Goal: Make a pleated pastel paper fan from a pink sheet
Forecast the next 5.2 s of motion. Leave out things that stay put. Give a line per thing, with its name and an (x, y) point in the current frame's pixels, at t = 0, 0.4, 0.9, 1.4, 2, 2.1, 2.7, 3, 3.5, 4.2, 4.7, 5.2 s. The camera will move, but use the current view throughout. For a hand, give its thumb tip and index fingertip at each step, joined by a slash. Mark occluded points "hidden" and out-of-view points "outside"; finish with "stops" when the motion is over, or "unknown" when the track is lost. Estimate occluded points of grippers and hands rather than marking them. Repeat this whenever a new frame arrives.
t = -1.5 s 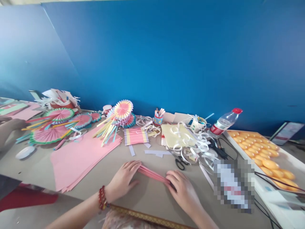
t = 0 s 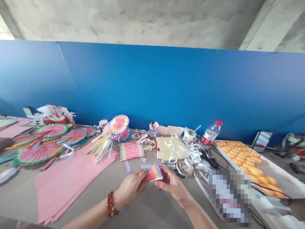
pink accordion-folded paper strip with pastel ends: (152, 174) (150, 173) (150, 175) (151, 182) (151, 184) (150, 186) (153, 184) (154, 182) (153, 186) (154, 188) (155, 185) (154, 184)
pleated pink sheet with yellow and lavender edges: (132, 150) (132, 150) (132, 150) (135, 150) (137, 149) (140, 154) (152, 164) (152, 166) (150, 171) stops
left hand: (146, 180)/(151, 175) (147, 177)/(148, 186) (150, 179)/(152, 187) (134, 161)/(133, 140) (137, 156)/(138, 141) (140, 160)/(140, 145) (153, 172)/(154, 160) (148, 168)/(151, 162) (149, 166)/(148, 167) (147, 161)/(150, 162) (153, 176)/(153, 164) (153, 172)/(154, 173)
right hand: (156, 182)/(153, 168) (155, 174)/(154, 169) (155, 168)/(155, 173) (159, 166)/(158, 169) (158, 167)/(158, 172) (157, 169)/(158, 173) (160, 166)/(161, 171) (161, 166)/(162, 170) (158, 169)/(159, 172) stops

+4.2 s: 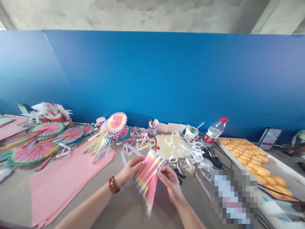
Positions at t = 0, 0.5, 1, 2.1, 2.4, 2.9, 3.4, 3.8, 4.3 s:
pink accordion-folded paper strip with pastel ends: (152, 190) (154, 187) (153, 186) (155, 185) (156, 184) (153, 188) (154, 190) (156, 194) (155, 193)
pleated pink sheet with yellow and lavender edges: (148, 170) (151, 169) (150, 170) (150, 171) (150, 172) (148, 178) (150, 180) (152, 183) (152, 183)
left hand: (146, 161)/(149, 162) (151, 177)/(152, 164) (152, 173)/(153, 174) (151, 175)/(154, 174) (150, 177)/(155, 164) (149, 172)/(151, 172) (150, 177)/(153, 174) (150, 180)/(154, 177) (150, 182)/(153, 178)
right hand: (159, 173)/(160, 174) (159, 170)/(160, 171) (159, 170)/(160, 172) (163, 168)/(164, 171) (163, 168)/(163, 169) (158, 172)/(158, 174) stops

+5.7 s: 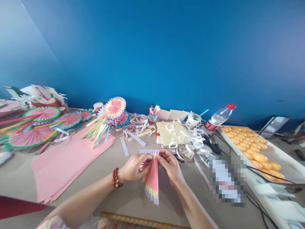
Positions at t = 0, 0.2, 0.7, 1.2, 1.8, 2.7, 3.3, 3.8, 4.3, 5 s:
pink accordion-folded paper strip with pastel ends: (154, 178) (155, 178) (152, 179) (155, 162) (155, 175) (157, 180) (155, 180) (159, 180) (160, 178) (155, 170)
pleated pink sheet with yellow and lavender edges: (149, 176) (149, 174) (149, 170) (149, 162) (150, 170) (149, 176) (148, 177) (151, 178) (153, 175) (152, 170)
left hand: (148, 166)/(153, 162) (149, 166)/(153, 163) (157, 174)/(155, 163) (150, 164)/(153, 165) (155, 174)/(156, 160) (148, 173)/(153, 172) (142, 177)/(149, 173) (143, 176)/(149, 172) unknown
right hand: (157, 156)/(157, 154) (158, 156)/(156, 152) (159, 161)/(161, 154) (156, 166)/(157, 155) (164, 160)/(165, 158) (162, 158)/(162, 162) (160, 159)/(159, 162) (161, 158)/(159, 161) (162, 155)/(161, 161) (160, 154)/(161, 156)

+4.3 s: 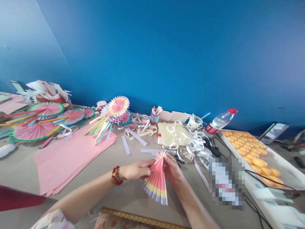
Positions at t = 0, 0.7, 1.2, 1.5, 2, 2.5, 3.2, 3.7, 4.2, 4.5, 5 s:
pink accordion-folded paper strip with pastel ends: (161, 177) (156, 169) (157, 162) (159, 161) (160, 160) (159, 161) (158, 161) (160, 157) stops
pleated pink sheet with yellow and lavender edges: (154, 174) (153, 169) (156, 162) (158, 161) (159, 160) (158, 161) (157, 160) (159, 157) stops
right hand: (163, 155)/(163, 161) (162, 154)/(162, 156) (164, 153)/(164, 153) (169, 151)/(169, 151) (167, 149)/(167, 151) (167, 150)/(167, 151) (166, 150)/(166, 150) (168, 151)/(168, 151) (169, 154)/(169, 153) (168, 156)/(169, 156) (168, 157)/(169, 158)

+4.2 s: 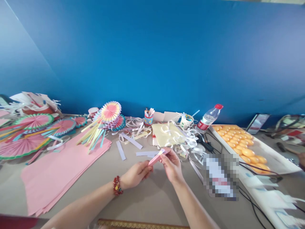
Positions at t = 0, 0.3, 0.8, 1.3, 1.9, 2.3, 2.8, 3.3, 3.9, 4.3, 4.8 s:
pink accordion-folded paper strip with pastel ends: (155, 159) (154, 160) (153, 159) (154, 158) (154, 160) (153, 160) (153, 161) (155, 157) (160, 155) stops
pleated pink sheet with yellow and lavender edges: (155, 158) (153, 159) (152, 159) (153, 157) (154, 158) (153, 158) (153, 159) (155, 156) (159, 154) (158, 152) (158, 152)
left hand: (151, 166)/(151, 173) (151, 164)/(152, 168) (149, 164)/(150, 166) (148, 162)/(152, 164) (148, 162)/(152, 166) (148, 162)/(151, 166) (150, 161)/(150, 171) (149, 159)/(149, 170) (148, 162)/(149, 163) (149, 165)/(150, 157) (147, 167)/(149, 151)
right hand: (162, 155)/(163, 154) (161, 157)/(162, 157) (161, 158)/(162, 159) (161, 156)/(162, 157) (153, 160)/(153, 161) (152, 159)/(153, 160) (150, 161)/(151, 161) (160, 155)/(161, 154) (164, 152)/(166, 154) (163, 150)/(165, 151) (161, 153)/(162, 152)

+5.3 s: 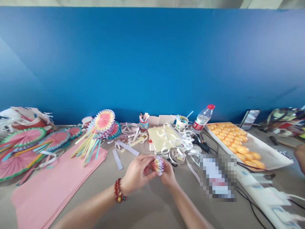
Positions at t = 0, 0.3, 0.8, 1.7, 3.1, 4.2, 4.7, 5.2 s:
pink accordion-folded paper strip with pastel ends: (154, 167) (155, 166) (153, 166) (154, 165) (153, 161) stops
pleated pink sheet with yellow and lavender edges: (154, 165) (154, 164) (152, 165) (154, 163) (152, 160) stops
left hand: (159, 174)/(158, 158) (156, 170)/(159, 160) (157, 167)/(160, 167) (156, 172)/(156, 157) (153, 158)/(154, 165) (152, 157)/(152, 167) (152, 158)/(150, 168) (149, 160)/(150, 168)
right hand: (151, 170)/(151, 166) (151, 168)/(150, 167) (150, 168)/(149, 168) (155, 163)/(156, 163) (155, 159)/(155, 159) (155, 159)/(156, 156) (156, 160)/(157, 155) (156, 163)/(157, 157)

